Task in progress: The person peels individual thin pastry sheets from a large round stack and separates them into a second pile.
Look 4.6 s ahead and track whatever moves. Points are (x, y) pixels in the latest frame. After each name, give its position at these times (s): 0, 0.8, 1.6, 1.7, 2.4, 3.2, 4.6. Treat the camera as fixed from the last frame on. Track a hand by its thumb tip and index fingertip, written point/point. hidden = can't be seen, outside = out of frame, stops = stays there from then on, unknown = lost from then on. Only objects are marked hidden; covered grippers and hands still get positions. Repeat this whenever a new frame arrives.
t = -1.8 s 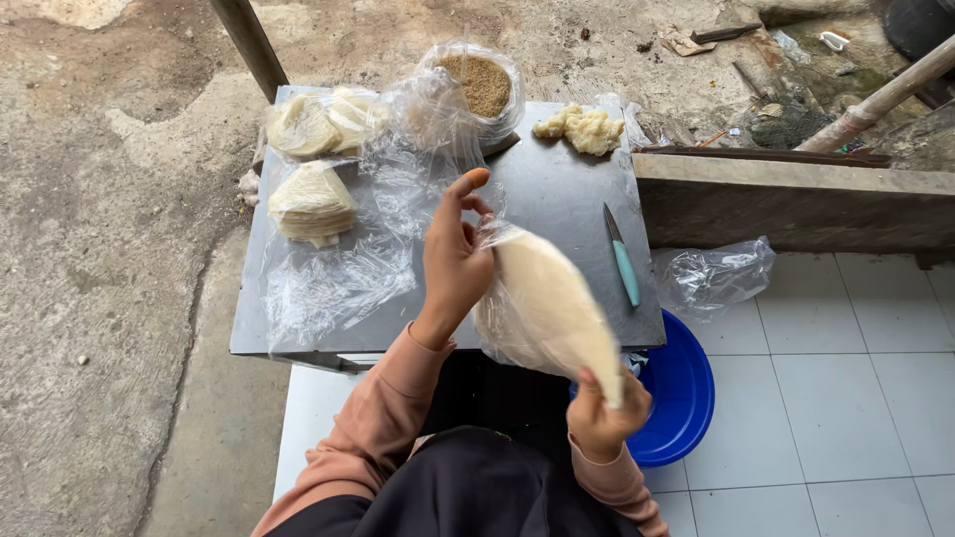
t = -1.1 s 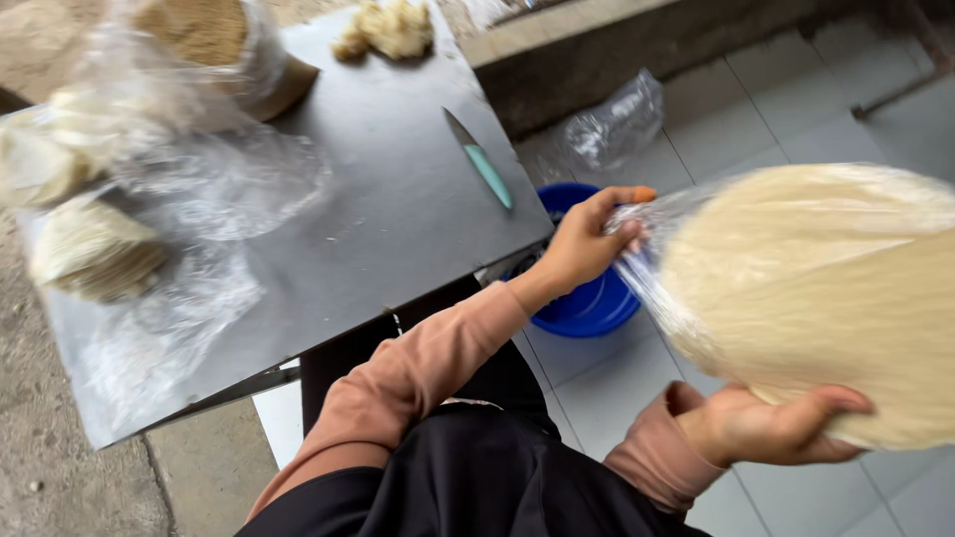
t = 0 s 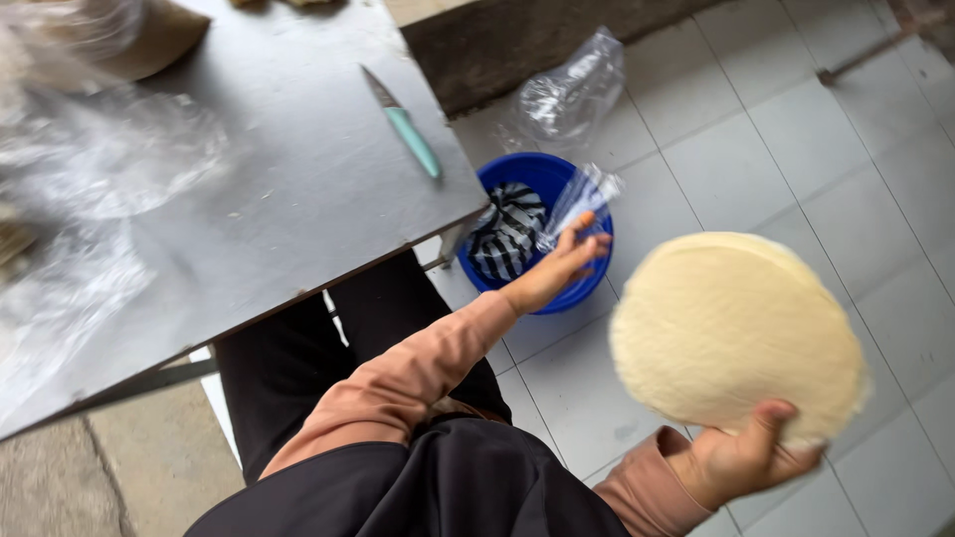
large stack of round pastry sheets: (737, 336) (381, 386) (319, 425) (318, 429) (323, 429) (318, 451) (310, 446)
clear plastic pastry bag: (582, 204) (552, 262) stops
knife with teal handle: (401, 124) (401, 124) (401, 124) (401, 124) (401, 124) (405, 139) outside
left hand: (591, 241)/(591, 217) (320, 416)/(296, 374) (334, 467)/(323, 421) (333, 467)/(320, 424) (338, 466)/(323, 426) (319, 493)/(306, 445) (313, 491)/(298, 452)
right hand: (780, 400)/(807, 376) (415, 358)/(428, 328) (341, 507)/(334, 436) (339, 508)/(334, 446) (349, 485)/(352, 460) (417, 160)/(407, 129) (185, 405)/(210, 387)

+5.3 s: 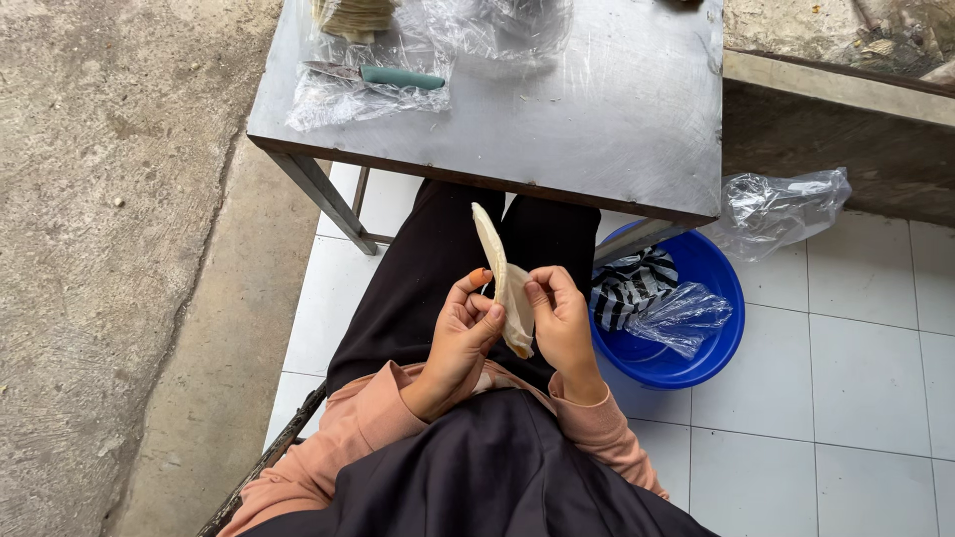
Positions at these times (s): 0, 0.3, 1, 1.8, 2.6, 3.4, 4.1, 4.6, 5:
large stack of round pastry sheets: (497, 276) (477, 281) (465, 249) (458, 141) (437, 109) (471, 88) (469, 88) (452, 85) (463, 85)
thin round pastry sheet: (518, 303) (491, 292) (520, 208) (581, 118) (607, 73) (619, 126) (614, 93) (573, 78) (609, 126)
left hand: (498, 309)/(492, 277) (466, 303)/(440, 264) (408, 253)/(427, 228) (389, 115)/(414, 105) (383, 96)/(402, 87) (425, 73)/(441, 66) (423, 76)/(439, 66) stops
right hand: (528, 282)/(523, 286) (507, 268)/(496, 273) (553, 152)/(561, 163) (640, 56)/(644, 78) (668, 30)/(657, 35) (660, 86)/(665, 88) (636, 54)/(645, 58) (625, 19)/(629, 30) (655, 88)/(666, 97)

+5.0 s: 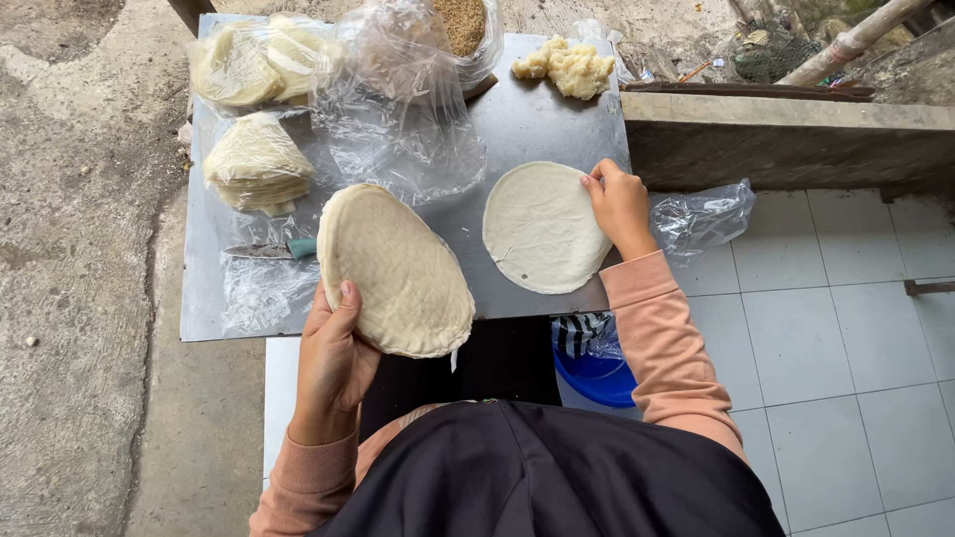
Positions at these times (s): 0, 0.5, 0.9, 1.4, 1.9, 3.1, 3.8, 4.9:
large stack of round pastry sheets: (395, 272) (431, 269) (455, 250) (467, 233) (469, 242) (348, 274) (352, 238) (142, 161)
thin round pastry sheet with torn edge: hidden hidden hidden hidden (503, 273) (618, 217) (488, 253) (464, 261)
left hand: (346, 283)/(356, 250) (406, 277)/(399, 231) (461, 296)/(434, 229) (473, 289)/(459, 246) (477, 296)/(463, 253) (248, 301)/(286, 265) (302, 347)/(290, 280) (181, 281)/(102, 266)
right hand: (583, 176)/(594, 182) (507, 295)/(517, 269) (468, 323)/(479, 290) (482, 306)/(496, 287) (526, 250)/(523, 250) (704, 155)/(684, 159) (561, 217)/(570, 196) (475, 215)/(472, 196)

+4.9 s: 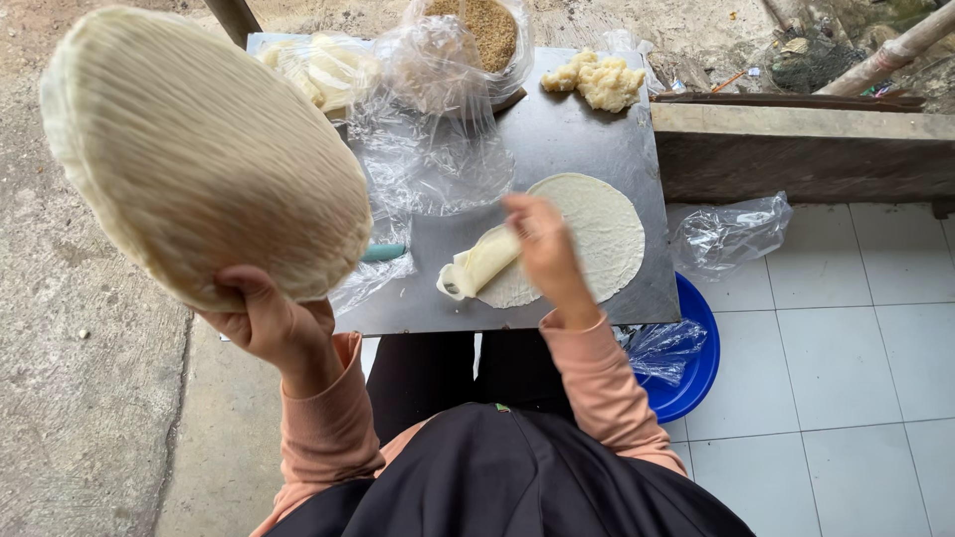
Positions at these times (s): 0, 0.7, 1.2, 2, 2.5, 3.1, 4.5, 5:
large stack of round pastry sheets: (206, 161) (341, 254) (358, 251) stops
thin round pastry sheet with torn edge: (492, 264) (507, 272) (587, 272) (654, 192) (588, 238) stops
left hand: (236, 271)/(170, 254) (287, 259)/(277, 224) (332, 254)/(261, 218) (631, 171)/(653, 126) (587, 167)/(594, 134) (558, 166)/(569, 144) (538, 274)/(566, 261) (546, 276)/(563, 259)
right hand: (506, 220)/(503, 201) (536, 238)/(541, 231) (626, 233)/(627, 228) (716, 203)/(721, 193) (643, 202)/(641, 200) (624, 195)/(629, 196) (576, 269)/(583, 256) (578, 280)/(583, 271)

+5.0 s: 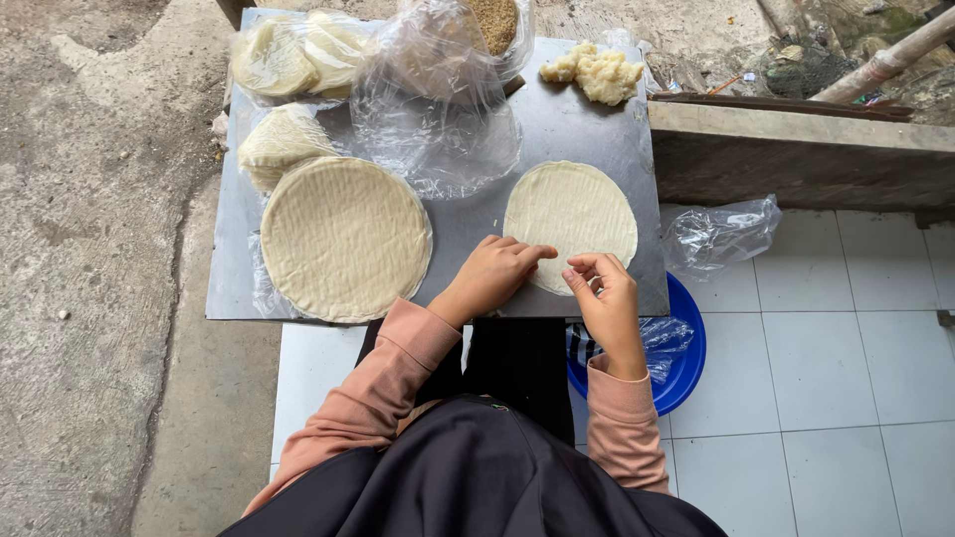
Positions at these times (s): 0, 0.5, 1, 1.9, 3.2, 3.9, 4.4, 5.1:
large stack of round pastry sheets: (345, 239) (345, 239) (345, 239) (344, 241) (398, 252) (385, 257) (339, 224) (339, 224)
thinner stack of round pastry sheets: hidden hidden hidden hidden (428, 234) (483, 225) (603, 240) (433, 238)
left hand: (533, 266)/(551, 249) (508, 275)/(526, 247) (532, 264)/(554, 252) (289, 263)/(245, 236) (400, 272)/(356, 226) (339, 247)/(313, 214) (329, 233)/(259, 200) (431, 284)/(411, 224)
right hand: (565, 270)/(570, 261) (562, 285)/(564, 272) (561, 282)/(562, 279) (421, 244)/(426, 223) (436, 245)/(431, 247) (520, 191)/(507, 177) (633, 205)/(625, 189) (455, 293)/(437, 277)

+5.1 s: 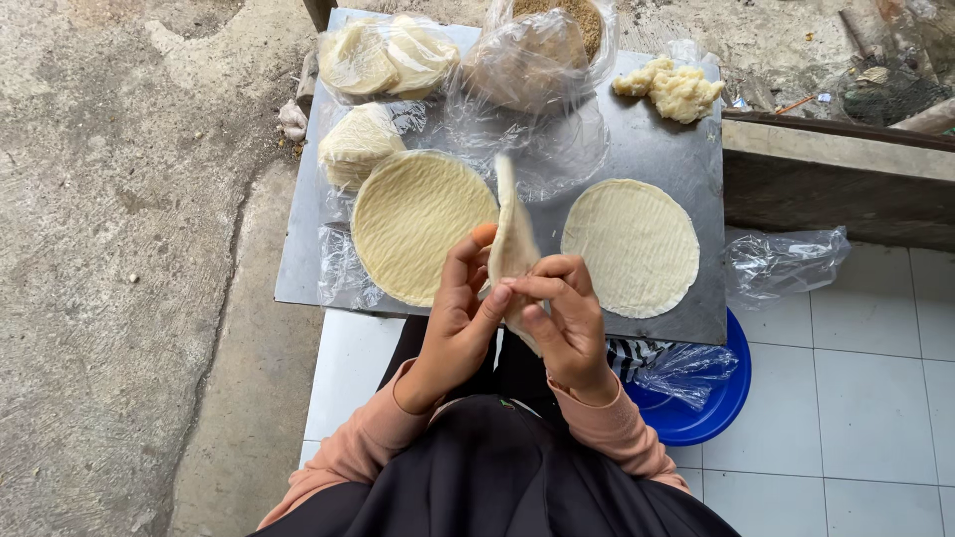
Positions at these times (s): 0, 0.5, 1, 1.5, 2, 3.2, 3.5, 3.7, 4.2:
thinner stack of round pastry sheets: (512, 246) (506, 247) (502, 241) (494, 242) (482, 241) stops
left hand: (504, 291)/(488, 230) (505, 291)/(482, 229) (513, 292)/(483, 233) (491, 284)/(452, 229) (480, 295)/(434, 236) (476, 301)/(432, 246) (477, 303)/(432, 247) (475, 303)/(429, 248) (464, 302)/(425, 247)
right hand: (530, 303)/(512, 286) (530, 289)/(524, 282) (526, 283)/(523, 280) (514, 272)/(509, 273) (489, 284)/(484, 287) (491, 289)/(489, 288) (482, 294)/(478, 294) (484, 286)/(482, 285) (489, 285)/(479, 280)

